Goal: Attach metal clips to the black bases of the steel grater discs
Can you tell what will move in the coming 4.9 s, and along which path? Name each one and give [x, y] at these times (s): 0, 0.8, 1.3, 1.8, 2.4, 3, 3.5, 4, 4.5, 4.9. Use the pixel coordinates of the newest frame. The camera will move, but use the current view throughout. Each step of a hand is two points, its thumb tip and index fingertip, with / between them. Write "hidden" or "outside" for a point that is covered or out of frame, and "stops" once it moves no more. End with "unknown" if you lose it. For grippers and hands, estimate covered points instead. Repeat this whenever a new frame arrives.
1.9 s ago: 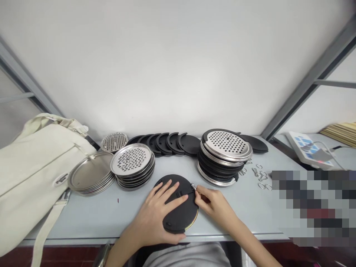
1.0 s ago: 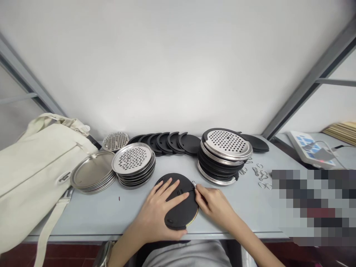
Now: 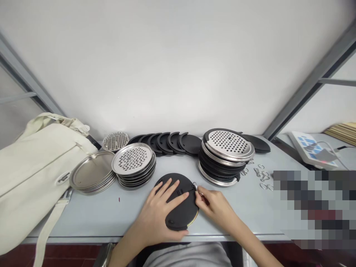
right hand: [196, 194]/[202, 204] [199, 191]/[198, 194] [202, 187]/[194, 184] [202, 187]/[197, 186] [208, 188]/[204, 182] [198, 187]/[194, 185] [196, 188]/[190, 182] [197, 186]/[194, 184] [197, 187]/[192, 183] [197, 187]/[191, 183]

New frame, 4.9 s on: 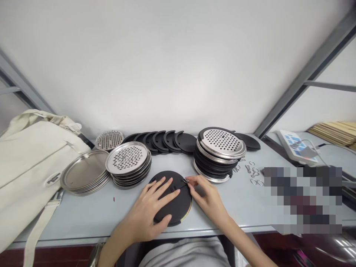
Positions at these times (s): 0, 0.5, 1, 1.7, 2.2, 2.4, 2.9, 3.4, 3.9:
round black grater base with yellow sticker: [170, 197] [174, 202] [178, 200] [168, 195] [170, 196] [173, 199] stops
small metal clip: [185, 180] [186, 181] [185, 175] [168, 168] [171, 167] [172, 166] [171, 167] [170, 172] [171, 172]
left hand: [165, 213]/[180, 191] [176, 223]/[183, 193] [197, 203]/[188, 183] [164, 165]/[168, 164] [164, 170]/[167, 172] [165, 171]/[169, 173] [164, 168]/[172, 166] [165, 166]/[171, 168] [169, 166]/[168, 172]
right hand: [191, 185]/[186, 181] [192, 184]/[184, 179] [192, 180]/[182, 173] [175, 173]/[165, 169] [178, 170]/[171, 169] [180, 169]/[172, 167] [179, 170]/[170, 168] [175, 175]/[169, 175] [175, 175]/[172, 176]

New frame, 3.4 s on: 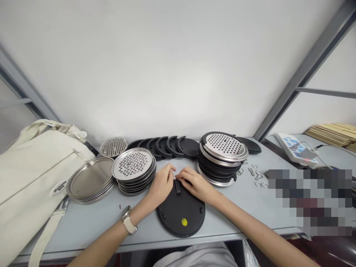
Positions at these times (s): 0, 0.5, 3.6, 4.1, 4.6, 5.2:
left hand: [170, 171]/[176, 173] [174, 171]/[174, 177] [176, 172]/[174, 180] stops

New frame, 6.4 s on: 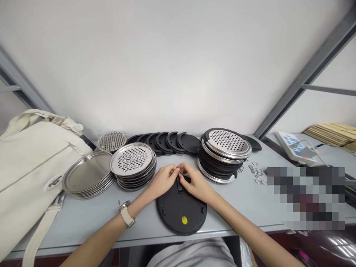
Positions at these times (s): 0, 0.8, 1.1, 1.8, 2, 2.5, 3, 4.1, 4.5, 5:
left hand: [178, 169]/[174, 176] [179, 166]/[176, 172] [178, 167]/[178, 170] [177, 172]/[180, 174] [177, 172]/[181, 174] [177, 173]/[184, 176] [177, 174]/[183, 176] stops
right hand: [181, 175]/[177, 172] [186, 172]/[181, 168] [189, 169]/[183, 168] [184, 170]/[181, 173] stops

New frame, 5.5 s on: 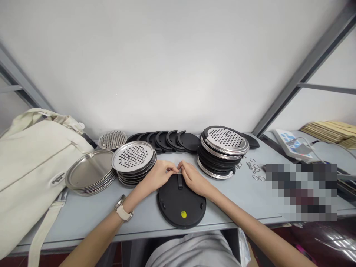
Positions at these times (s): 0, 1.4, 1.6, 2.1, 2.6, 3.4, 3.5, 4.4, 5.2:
right hand: [183, 169]/[179, 172] [183, 168]/[181, 173] [183, 168]/[182, 174] [184, 167]/[183, 173] [183, 166]/[186, 173] [183, 166]/[184, 174] [182, 166]/[183, 174] [184, 163]/[188, 174] [184, 165]/[185, 171]

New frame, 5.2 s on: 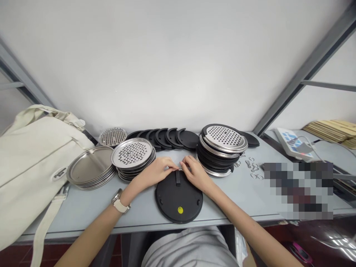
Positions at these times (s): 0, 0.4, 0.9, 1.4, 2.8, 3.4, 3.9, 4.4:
right hand: [182, 163]/[183, 168] [180, 164]/[181, 171] [182, 166]/[180, 170] [182, 167]/[179, 170] [179, 164]/[180, 169] [181, 165]/[177, 166] stops

